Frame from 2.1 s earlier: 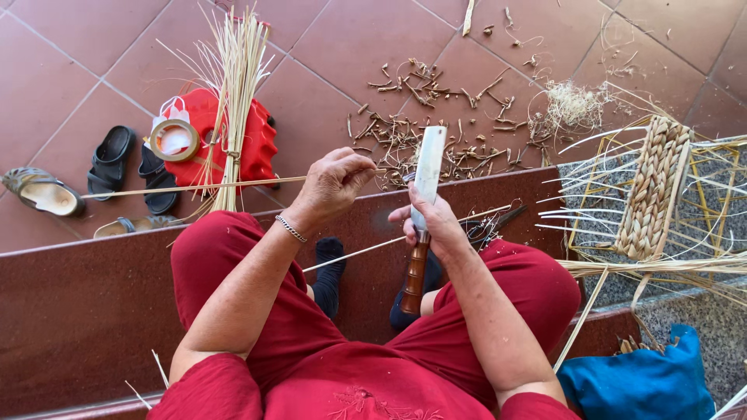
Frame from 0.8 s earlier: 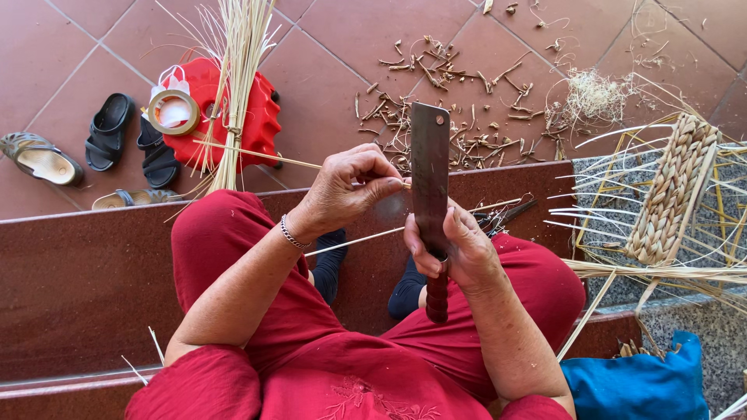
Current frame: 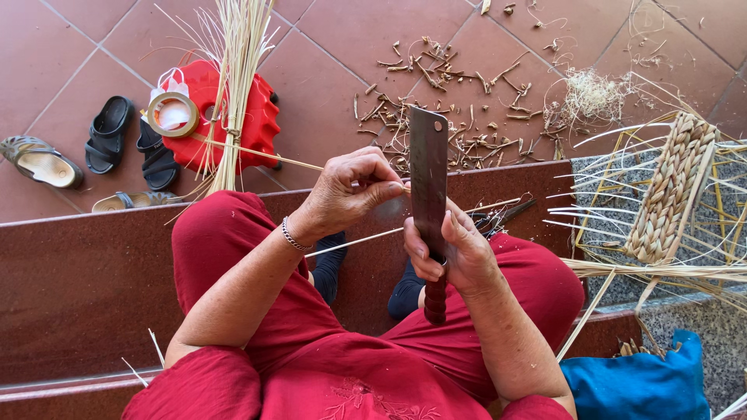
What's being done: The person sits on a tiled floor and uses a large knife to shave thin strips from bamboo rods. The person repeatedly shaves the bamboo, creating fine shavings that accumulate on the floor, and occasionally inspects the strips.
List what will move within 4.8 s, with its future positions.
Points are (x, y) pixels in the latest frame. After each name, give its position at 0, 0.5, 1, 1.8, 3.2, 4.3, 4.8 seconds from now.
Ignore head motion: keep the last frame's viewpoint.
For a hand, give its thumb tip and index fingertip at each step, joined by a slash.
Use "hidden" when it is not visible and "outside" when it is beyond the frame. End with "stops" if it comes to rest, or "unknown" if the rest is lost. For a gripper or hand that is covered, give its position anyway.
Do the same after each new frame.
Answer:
cleaver with brown wooden handle: (430, 209) (429, 209) (429, 214) (426, 215) (439, 205) (445, 200) (438, 202)
long pale bamboo strip: (299, 163) (295, 164) (294, 176) (290, 173) (298, 194) (303, 194) (317, 193)
right hand: (454, 214)/(408, 187) (453, 221)/(410, 186) (456, 221)/(410, 192) (452, 216)/(409, 196) (468, 193)/(411, 189) (474, 192)/(417, 182) (466, 197)/(408, 190)

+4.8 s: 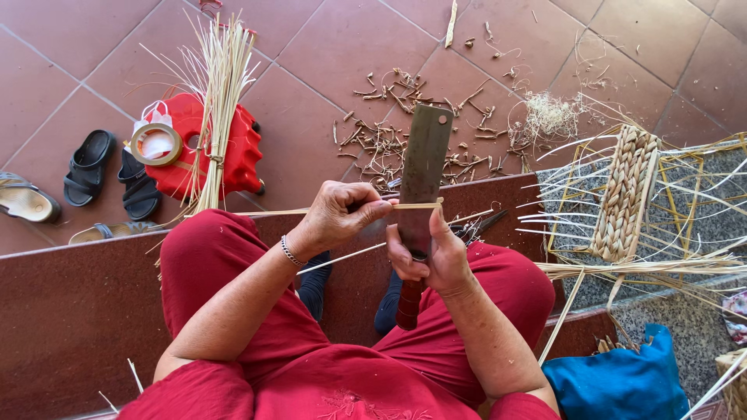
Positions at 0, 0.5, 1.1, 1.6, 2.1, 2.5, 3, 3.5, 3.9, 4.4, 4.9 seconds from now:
cleaver with brown wooden handle: (418, 212) (414, 257) (469, 278) (520, 298) (517, 174) (566, 194) (387, 228) (446, 175) (452, 164) (407, 177) (401, 183)
long pale bamboo strip: (303, 211) (323, 226) (302, 269) (345, 320) (370, 264) (370, 242) (382, 255) (389, 225) (378, 249) (382, 259) (400, 260)
thin tan bamboo sliver: hidden hidden hidden (420, 345) (431, 222) (452, 225) (497, 223) (487, 163) (473, 145) (457, 144) (463, 153)
left hand: (389, 207)/(382, 209) (372, 274)/(376, 271) (374, 401)/(375, 388) (367, 338)/(346, 306) (363, 263)/(350, 257) (360, 238)/(348, 233) (364, 241)/(338, 233) (349, 199)/(341, 203) (355, 192)/(346, 199) (353, 183)/(348, 188) (361, 179)/(351, 188)
right hand: (443, 206)/(389, 203) (460, 279)/(400, 297) outside (540, 337)/(452, 358) (550, 185)/(485, 176) (571, 229)/(485, 184) (421, 244)/(376, 239) (475, 166)/(421, 173) (477, 145)/(435, 155) (431, 168)/(386, 160) (415, 167)/(390, 194)

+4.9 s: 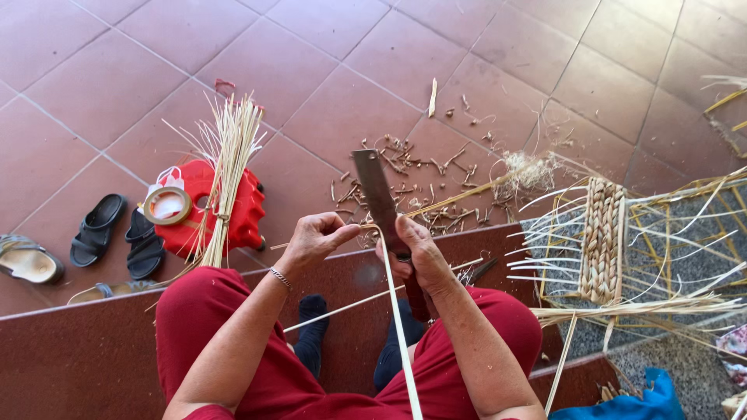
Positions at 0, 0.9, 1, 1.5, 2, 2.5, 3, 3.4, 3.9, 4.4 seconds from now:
cleaver with brown wooden handle: (391, 231) (409, 237) (410, 233) (368, 256) (380, 249) (380, 255) (372, 263) (370, 264) (382, 254) (364, 263)
long pale bamboo strip: (394, 303) (384, 298) (383, 298) (385, 303) (383, 306) (387, 306) (386, 307) (382, 300) (381, 293) (387, 306)
thin tan bamboo sliver: (444, 203) (437, 198) (431, 194) (426, 216) (429, 215) (397, 217) (409, 228) (411, 219) (438, 207) (389, 201)
left hand: (355, 229)/(346, 237) (348, 239)/(350, 240) (345, 238)/(347, 240) (350, 244)/(340, 254) (345, 247)/(348, 248) (344, 245)/(345, 249) (344, 261)/(347, 258) (345, 262)/(355, 257) (346, 259)/(345, 259) (336, 240)/(334, 239)
right hand: (403, 217)/(382, 241) (414, 204)/(394, 215) (421, 202)/(394, 210) (372, 230)/(357, 246) (381, 221)/(364, 237) (382, 224)/(360, 241) (368, 235)/(350, 251) (361, 233)/(347, 253) (377, 219)/(361, 234) (367, 234)/(353, 242)

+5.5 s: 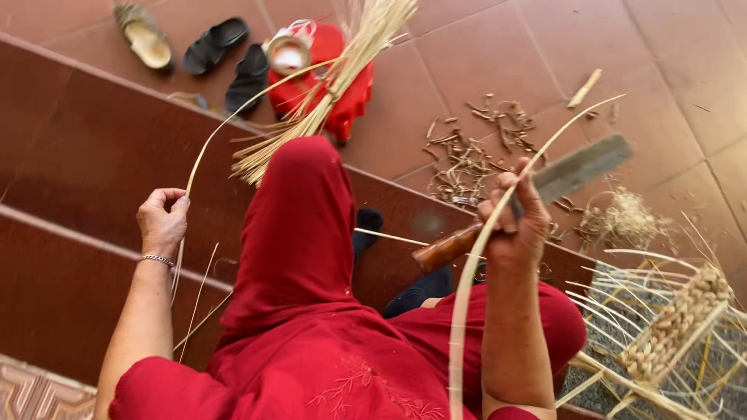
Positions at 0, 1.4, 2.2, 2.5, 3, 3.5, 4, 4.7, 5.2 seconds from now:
cleaver with brown wooden handle: (525, 201) (555, 210) (514, 212) (554, 226) (554, 245) (550, 244) (542, 244) stops
long pale bamboo strip: (473, 257) (515, 169) (466, 122) (422, 161) (442, 154) (441, 144) (430, 162) (420, 164) (416, 165)
left hand: (186, 195)/(183, 193) (246, 155)/(244, 131) (467, 126)/(479, 122) (509, 190)/(521, 184) (521, 210)/(531, 206) (516, 210)/(533, 203) (514, 209)/(518, 205) stops
right hand: (530, 179)/(522, 165) (556, 179)/(554, 180) (548, 210)/(518, 173) (594, 240)/(557, 184) (595, 256)/(541, 205) (588, 255)/(535, 207) (582, 255)/(528, 210) (582, 249)/(515, 217) (578, 250)/(523, 209)

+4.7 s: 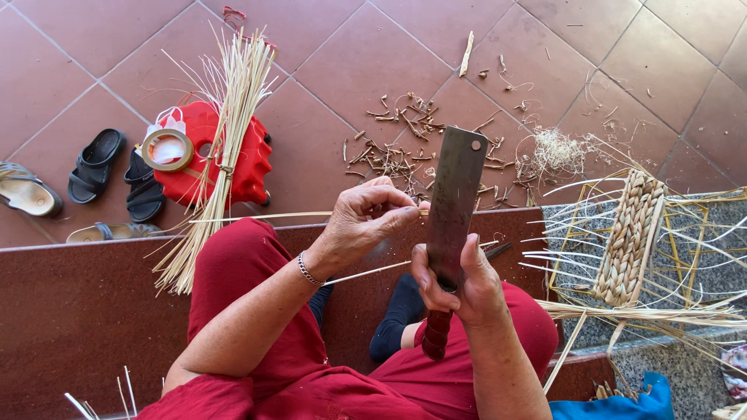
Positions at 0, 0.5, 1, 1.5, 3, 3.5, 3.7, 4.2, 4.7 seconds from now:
long pale bamboo strip: (306, 213) (304, 216) (305, 221) (307, 223) (304, 219) (300, 232) (301, 229) (300, 224) (301, 220)
right hand: (481, 232)/(416, 223) (478, 235)/(420, 214) (472, 234)/(419, 211) (469, 234)/(413, 216) (468, 231)/(411, 218) (468, 235)/(412, 211) (471, 230)/(412, 206) (470, 229)/(412, 209) (464, 228)/(404, 225)

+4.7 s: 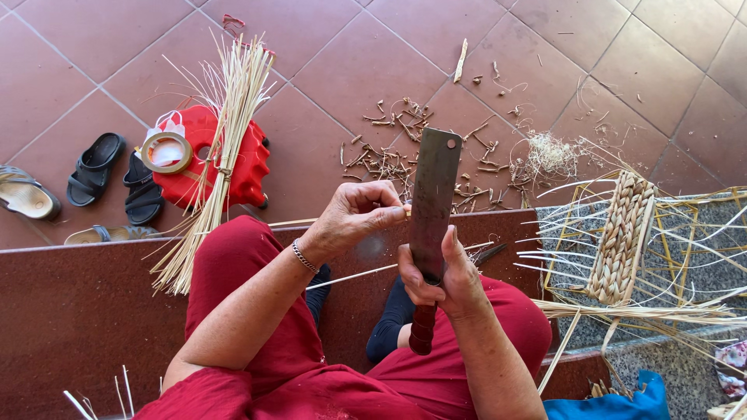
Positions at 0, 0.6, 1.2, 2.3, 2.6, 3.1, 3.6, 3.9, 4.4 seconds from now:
cleaver with brown wooden handle: (428, 237) (433, 238) (430, 239) (430, 226) (432, 229) (429, 229) (435, 224) (441, 223) (427, 228)
right hand: (459, 227)/(400, 225) (465, 231)/(406, 212) (461, 227)/(400, 227) (458, 220)/(407, 209) (463, 219)/(405, 222) (459, 213)/(405, 214) (466, 211)/(413, 210) (470, 211)/(412, 216) (454, 215)/(408, 216)

